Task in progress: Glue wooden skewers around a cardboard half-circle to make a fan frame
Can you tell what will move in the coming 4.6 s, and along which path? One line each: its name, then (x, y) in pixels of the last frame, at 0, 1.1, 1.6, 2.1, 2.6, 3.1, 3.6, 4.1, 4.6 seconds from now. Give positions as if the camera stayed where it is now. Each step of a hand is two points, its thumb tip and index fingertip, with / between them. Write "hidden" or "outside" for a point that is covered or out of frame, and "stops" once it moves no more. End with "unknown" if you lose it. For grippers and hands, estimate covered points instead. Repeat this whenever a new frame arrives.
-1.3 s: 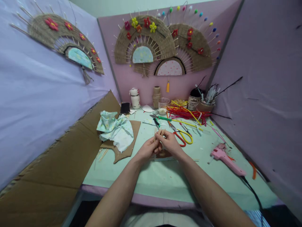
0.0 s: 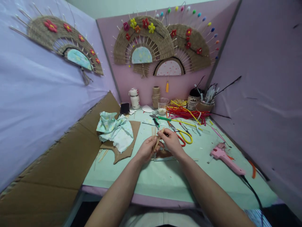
bunch of wooden skewers: (156, 139) (180, 133) (160, 137) (145, 140) (143, 136) (136, 147) (123, 148) (117, 147) (116, 149)
left hand: (159, 136)/(160, 141) (171, 134)/(173, 136) (163, 138)/(163, 131) (151, 139)/(145, 137) (148, 135)/(144, 134) (139, 145)/(138, 144) (126, 145)/(124, 145) (120, 145)/(119, 144) (119, 147)/(118, 147)
right hand: (158, 132)/(159, 137) (188, 122)/(187, 126) (157, 130)/(156, 133) (160, 131)/(160, 132) (176, 126)/(178, 126) unknown

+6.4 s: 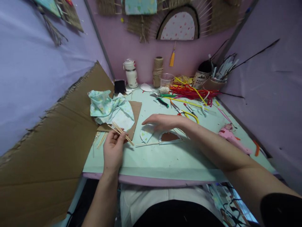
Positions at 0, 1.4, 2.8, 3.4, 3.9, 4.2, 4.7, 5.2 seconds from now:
bunch of wooden skewers: (121, 134) (122, 125) (121, 125) (113, 127) (108, 130) (109, 132) (107, 126) (108, 127)
green-handled pruning shears: (160, 97) (160, 97) (160, 97) (148, 103) (147, 122) (146, 125) (141, 127) (142, 130)
left hand: (125, 132)/(123, 130) (124, 120)/(120, 120) (122, 121)/(120, 120) (114, 121)/(113, 122) (118, 128)/(114, 126) (124, 141)/(117, 130) (121, 133)/(118, 122) (120, 133)/(119, 123)
right hand: (156, 129)/(143, 125) (187, 90)/(187, 86) (165, 103)/(168, 103) (160, 104)/(159, 104) (158, 118)/(158, 118) (158, 120)/(159, 120) (154, 122)/(154, 123) (156, 128)/(155, 128)

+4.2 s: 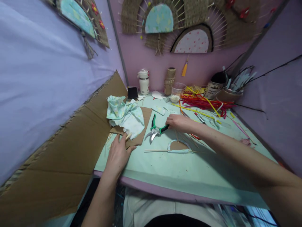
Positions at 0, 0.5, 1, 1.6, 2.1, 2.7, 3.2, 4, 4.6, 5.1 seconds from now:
bunch of wooden skewers: (121, 134) (120, 128) (120, 129) (122, 127) (148, 122) (154, 118) (157, 118) (156, 119) (149, 118) (173, 135)
green-handled pruning shears: (156, 131) (151, 132) (153, 135) (158, 134) (158, 138) (161, 142) (167, 139) (172, 138) (168, 136) (168, 136)
left hand: (134, 144)/(128, 133) (131, 136)/(129, 125) (130, 136)/(130, 126) (131, 132)/(130, 125) (156, 121)/(157, 122) (163, 118)/(163, 119) (166, 118)/(165, 120) (165, 119)/(164, 122) (156, 117)/(157, 119) (182, 135)/(181, 140)
right hand: (168, 127)/(169, 127) (163, 129)/(163, 129) (165, 134)/(164, 135) (173, 129)/(167, 126) (166, 133)/(162, 134) (167, 137)/(162, 139) (165, 134)/(160, 137) (166, 132)/(160, 134) (176, 120)/(171, 118) (173, 129)/(171, 131)

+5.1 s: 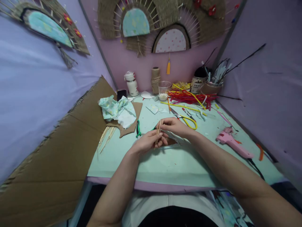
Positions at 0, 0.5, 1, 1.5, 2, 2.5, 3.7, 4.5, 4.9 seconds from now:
bunch of wooden skewers: (159, 132) (160, 130) (140, 127) (140, 127) (139, 126) (131, 123) hidden hidden (128, 101)
green-handled pruning shears: (140, 132) (140, 132) (140, 132) (140, 132) (140, 132) (140, 132) hidden (147, 126) (150, 113)
single wooden skewer: hidden hidden (163, 131) (160, 132) (160, 132) (161, 133) (155, 116) hidden hidden
left hand: (166, 132)/(167, 137) (167, 130)/(168, 136) (144, 122)/(147, 124) (145, 121)/(147, 124) (144, 120)/(146, 124) (136, 119)/(138, 121) unknown
right hand: (158, 127)/(157, 129) (157, 125)/(159, 130) (155, 122)/(157, 122) (154, 126)/(154, 124) (154, 123)/(155, 125) (158, 120)/(159, 123) (156, 115)/(155, 113) (160, 128)/(149, 110) (156, 122)/(159, 110)

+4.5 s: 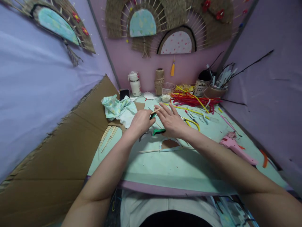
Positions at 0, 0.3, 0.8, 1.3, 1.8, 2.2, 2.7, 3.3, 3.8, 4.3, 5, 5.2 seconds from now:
bunch of wooden skewers: hidden (132, 102) (141, 120) (135, 120) (126, 122) (141, 128) hidden hidden hidden hidden (147, 129) (147, 129)
green-handled pruning shears: (152, 128) (155, 115) (156, 116) (153, 120) (150, 121) (148, 129) (143, 130) (145, 130) (144, 129) (151, 131) stops
single wooden skewer: hidden hidden hidden hidden hidden hidden (159, 124) (158, 120) (154, 121) (159, 130) (156, 132) (156, 132)
left hand: (153, 118)/(152, 119) (141, 104)/(142, 107) (150, 119)/(150, 117) (147, 119)/(145, 121) (133, 117)/(137, 121) (145, 134)/(143, 130) (145, 135)/(140, 132) (145, 135)/(139, 129) (145, 135)/(138, 131) (151, 136)/(145, 133) stops
right hand: (163, 130)/(153, 111) (159, 124)/(162, 111) (158, 123)/(162, 117) (157, 128)/(160, 122) (155, 127)/(157, 119) (154, 136)/(147, 129) (159, 122)/(157, 113) (162, 124)/(162, 124) (161, 121)/(160, 122) (166, 126)/(164, 129) (163, 133)/(163, 137) (163, 133)/(164, 137)

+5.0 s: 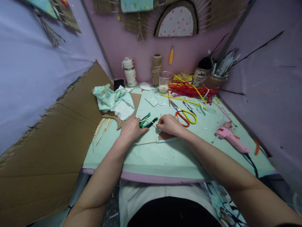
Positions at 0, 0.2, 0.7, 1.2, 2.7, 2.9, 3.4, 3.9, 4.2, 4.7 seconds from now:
bunch of wooden skewers: (143, 121) (143, 121) (142, 120) (148, 115) (154, 113) (153, 111) (144, 121) (137, 117) (143, 119) (130, 118)
left hand: (147, 128)/(140, 124) (147, 128)/(140, 125) (148, 127)/(139, 125) (145, 118)/(147, 118) (152, 115)/(154, 115) (151, 114)/(153, 113) (146, 114)/(151, 113) (140, 111)/(143, 113) (152, 114)/(152, 117) (130, 108)/(132, 114)
right hand: (160, 125)/(159, 128) (160, 125)/(160, 129) (160, 122)/(162, 127) (162, 126)/(163, 129) (162, 126)/(164, 129) (163, 123)/(165, 127) (157, 122)/(158, 125) (158, 123)/(162, 125) (154, 120)/(155, 124) (149, 124)/(147, 125)

